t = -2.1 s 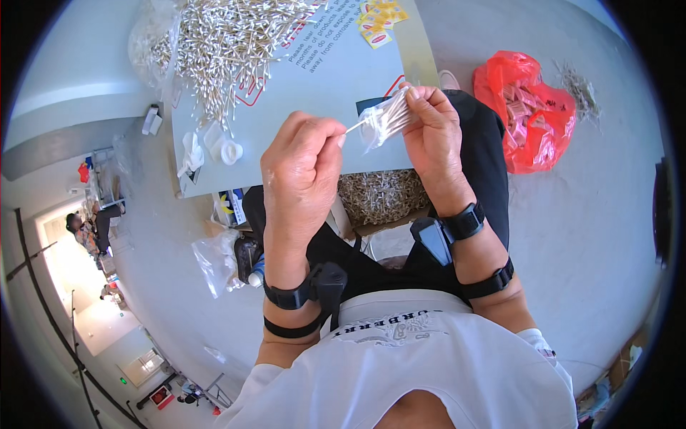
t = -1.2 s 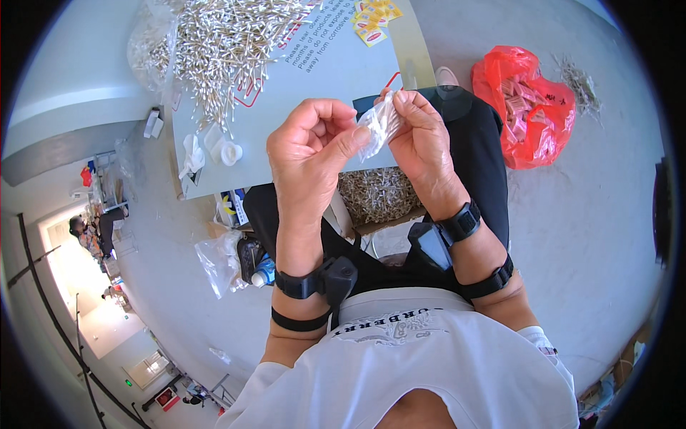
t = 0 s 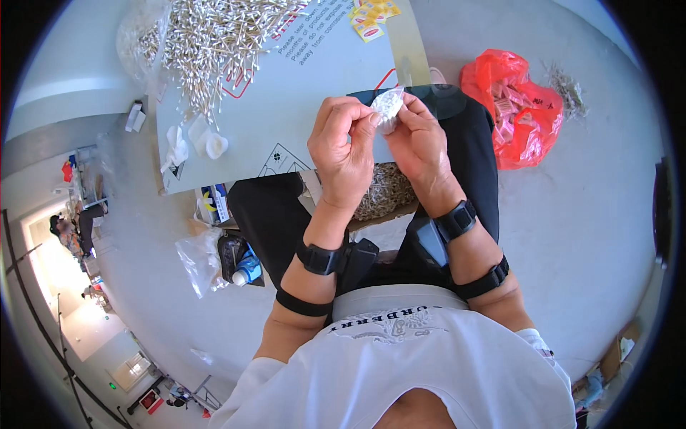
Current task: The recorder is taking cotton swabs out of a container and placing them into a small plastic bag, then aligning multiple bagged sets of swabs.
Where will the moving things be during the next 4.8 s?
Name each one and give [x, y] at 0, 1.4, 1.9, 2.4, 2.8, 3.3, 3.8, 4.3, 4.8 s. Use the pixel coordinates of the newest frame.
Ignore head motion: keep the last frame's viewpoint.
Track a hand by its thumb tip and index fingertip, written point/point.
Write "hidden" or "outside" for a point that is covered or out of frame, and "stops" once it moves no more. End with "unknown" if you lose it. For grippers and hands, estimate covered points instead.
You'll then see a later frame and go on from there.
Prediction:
small clear bag filled with cotton swabs: [387, 108] [373, 126] [373, 126] [373, 125] [368, 124] [378, 119] [374, 120] [372, 125] [376, 127]
left hand: [374, 112]/[365, 112] [372, 124]/[364, 119] [359, 124]/[359, 121] [361, 118]/[360, 114] [358, 116]/[357, 114] [360, 116]/[357, 115] [384, 123]/[373, 113] [378, 123]/[380, 113] [339, 132]/[337, 129]
right hand: [401, 100]/[392, 89] [381, 126]/[381, 118] [381, 119]/[385, 114] [381, 115]/[386, 112] [380, 112]/[382, 108] [411, 108]/[409, 96] [387, 121]/[382, 109] [389, 120]/[387, 114] [394, 119]/[393, 115]

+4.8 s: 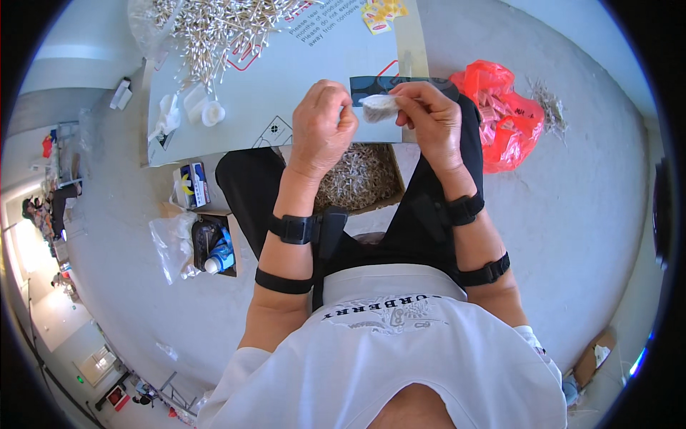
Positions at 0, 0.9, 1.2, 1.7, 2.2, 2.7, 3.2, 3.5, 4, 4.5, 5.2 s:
small clear bag filled with cotton swabs: [379, 106] [392, 163] [393, 176] [386, 181] [393, 175] [389, 173] [382, 165] [384, 164] [387, 157] [382, 155] [393, 134]
left hand: [344, 107]/[345, 102] [402, 193]/[387, 149] [402, 206]/[390, 166] [412, 209]/[402, 170] [401, 210]/[390, 161] [388, 196]/[380, 162] [339, 160]/[360, 145] [350, 170]/[358, 147] [358, 154]/[353, 155] [398, 181]/[385, 146] [359, 171]/[372, 141]
right hand: [397, 100]/[396, 97] [380, 171]/[372, 143] [375, 183]/[369, 154] [373, 181]/[369, 158] [377, 180]/[369, 152] [374, 179]/[370, 150] [368, 175]/[366, 153] [368, 176]/[367, 155] [369, 174]/[366, 154] [371, 170]/[365, 149] [394, 140]/[381, 132]

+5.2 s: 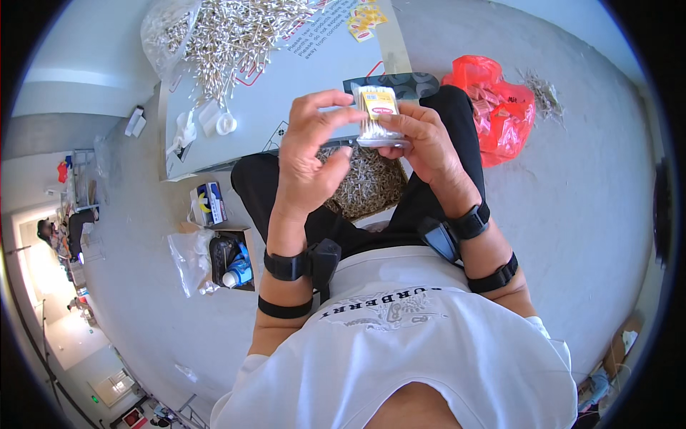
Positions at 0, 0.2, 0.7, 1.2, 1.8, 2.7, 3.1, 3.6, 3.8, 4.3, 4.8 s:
small clear bag filled with cotton swabs: [378, 115] [375, 122] [363, 135] [379, 149] [501, 90] hidden hidden hidden hidden hidden hidden
small empty clear plastic bag: hidden hidden hidden hidden hidden hidden [214, 119] [213, 120] [205, 112] [340, 137] [365, 146]
left hand: [350, 144]/[355, 112] [368, 147]/[372, 134] [354, 130]/[345, 128] [354, 134]/[358, 132] [336, 135]/[339, 130] [232, 130]/[231, 131] [205, 131]/[203, 138] [201, 127]/[200, 129] [194, 117]/[193, 119] [339, 136]/[340, 139] [365, 131]/[359, 142]
right hand: [379, 118]/[369, 116] [381, 117]/[369, 123] [376, 134]/[375, 123] [383, 131]/[387, 128] [513, 88]/[514, 85] [423, 68]/[419, 66] [400, 89]/[398, 89] [390, 102]/[388, 104] [378, 105]/[375, 106] [346, 144]/[343, 140] [363, 144]/[363, 151]

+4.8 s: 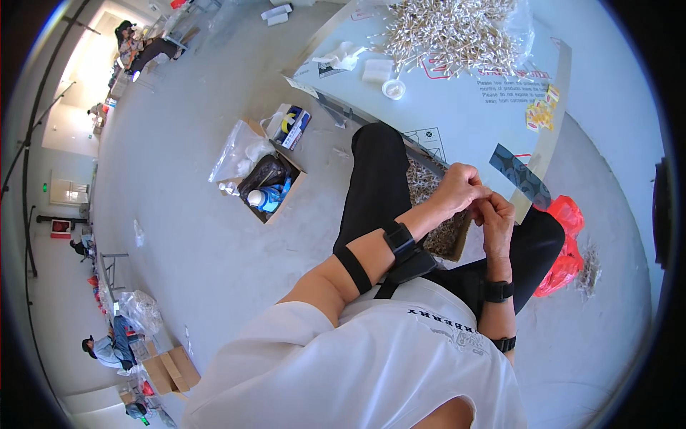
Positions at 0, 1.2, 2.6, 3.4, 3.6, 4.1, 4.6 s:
small empty clear plastic bag: [479, 201] [551, 206] [535, 198] [545, 193] stops
small bunch of wooden cotton swabs: hidden hidden hidden hidden hidden [465, 91] [480, 117]
left hand: [491, 192]/[480, 195] [549, 196]/[552, 193] [532, 176]/[532, 175] [468, 126]/[472, 117] [440, 87]/[436, 72] [448, 103]/[449, 97] [461, 128]/[469, 124]
right hand: [479, 199]/[475, 203] [548, 215]/[543, 217] [516, 197]/[514, 203] [521, 186]/[523, 191] [496, 160]/[499, 165] [492, 156]/[496, 158] [492, 126]/[502, 115]

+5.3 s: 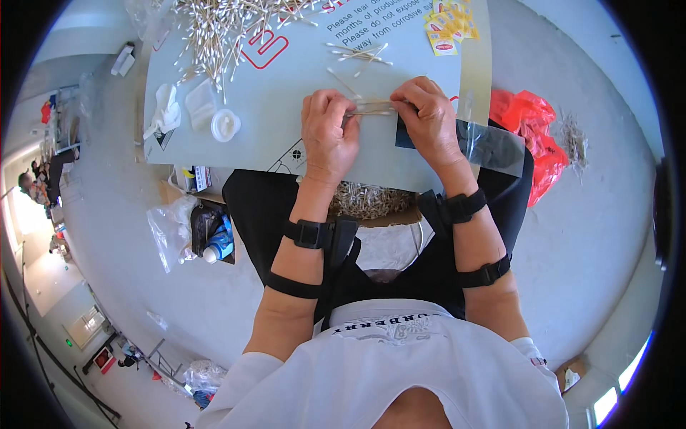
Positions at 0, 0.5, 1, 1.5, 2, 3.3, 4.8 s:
small bunch of wooden cotton swabs: [368, 97] [375, 91] [383, 96] [382, 105] [373, 98] [370, 97] [372, 104]
left hand: [351, 119]/[351, 110] [360, 126]/[359, 100] [374, 128]/[376, 107] [377, 128]/[376, 103] [331, 87]/[339, 68] [350, 97]/[354, 92] [357, 55]/[359, 52]
right hand: [396, 105]/[396, 96] [411, 95]/[412, 84] [404, 97]/[406, 87] [401, 108]/[404, 106] [394, 89]/[395, 77] [389, 89]/[388, 83] [396, 100]/[396, 98]

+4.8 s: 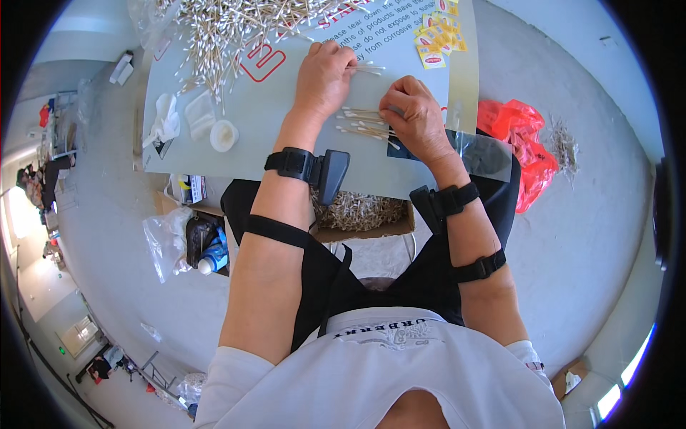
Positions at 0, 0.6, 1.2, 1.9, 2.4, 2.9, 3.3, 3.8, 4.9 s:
small bunch of wooden cotton swabs: [366, 116] [382, 129] [386, 123] [384, 120] [385, 120] [371, 124] [377, 125] [380, 130] [394, 132]
left hand: [351, 69]/[353, 66] [390, 149]/[378, 108] [401, 143]/[371, 96] [404, 156]/[368, 95] [405, 157]/[371, 95] [340, 105]/[322, 80] [358, 115]/[350, 86] [366, 120]/[362, 93] [402, 138]/[377, 90]
right hand: [388, 112]/[388, 110] [419, 125]/[413, 113] [406, 126]/[412, 109] [412, 127]/[414, 125] [422, 131]/[424, 130] [403, 115]/[408, 95] [395, 137]/[411, 100] [400, 134]/[413, 100] [443, 119]/[434, 98]

